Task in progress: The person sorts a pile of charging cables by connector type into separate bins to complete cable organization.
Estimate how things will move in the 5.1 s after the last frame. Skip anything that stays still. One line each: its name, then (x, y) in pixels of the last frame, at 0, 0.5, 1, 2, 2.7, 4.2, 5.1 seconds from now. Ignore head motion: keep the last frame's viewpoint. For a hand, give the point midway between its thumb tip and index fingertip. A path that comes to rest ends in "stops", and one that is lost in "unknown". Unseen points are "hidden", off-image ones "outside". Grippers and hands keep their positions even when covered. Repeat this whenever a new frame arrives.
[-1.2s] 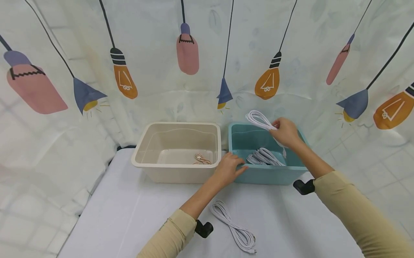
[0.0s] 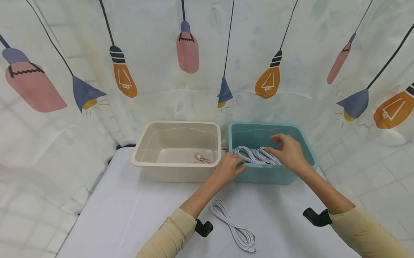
coiled white charging cable: (233, 226) (233, 226) (233, 226) (233, 225) (238, 215) (276, 187) (293, 147)
right hand: (263, 144) (259, 167) (244, 192) (222, 226) (231, 220) (270, 192) (286, 147)

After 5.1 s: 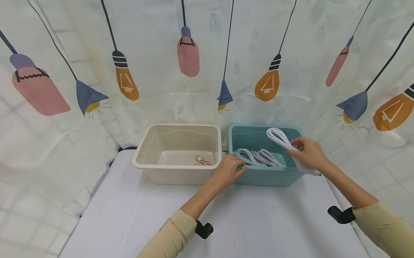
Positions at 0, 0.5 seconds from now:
coiled white charging cable: (292, 149) (294, 136)
right hand: (286, 149) (290, 135)

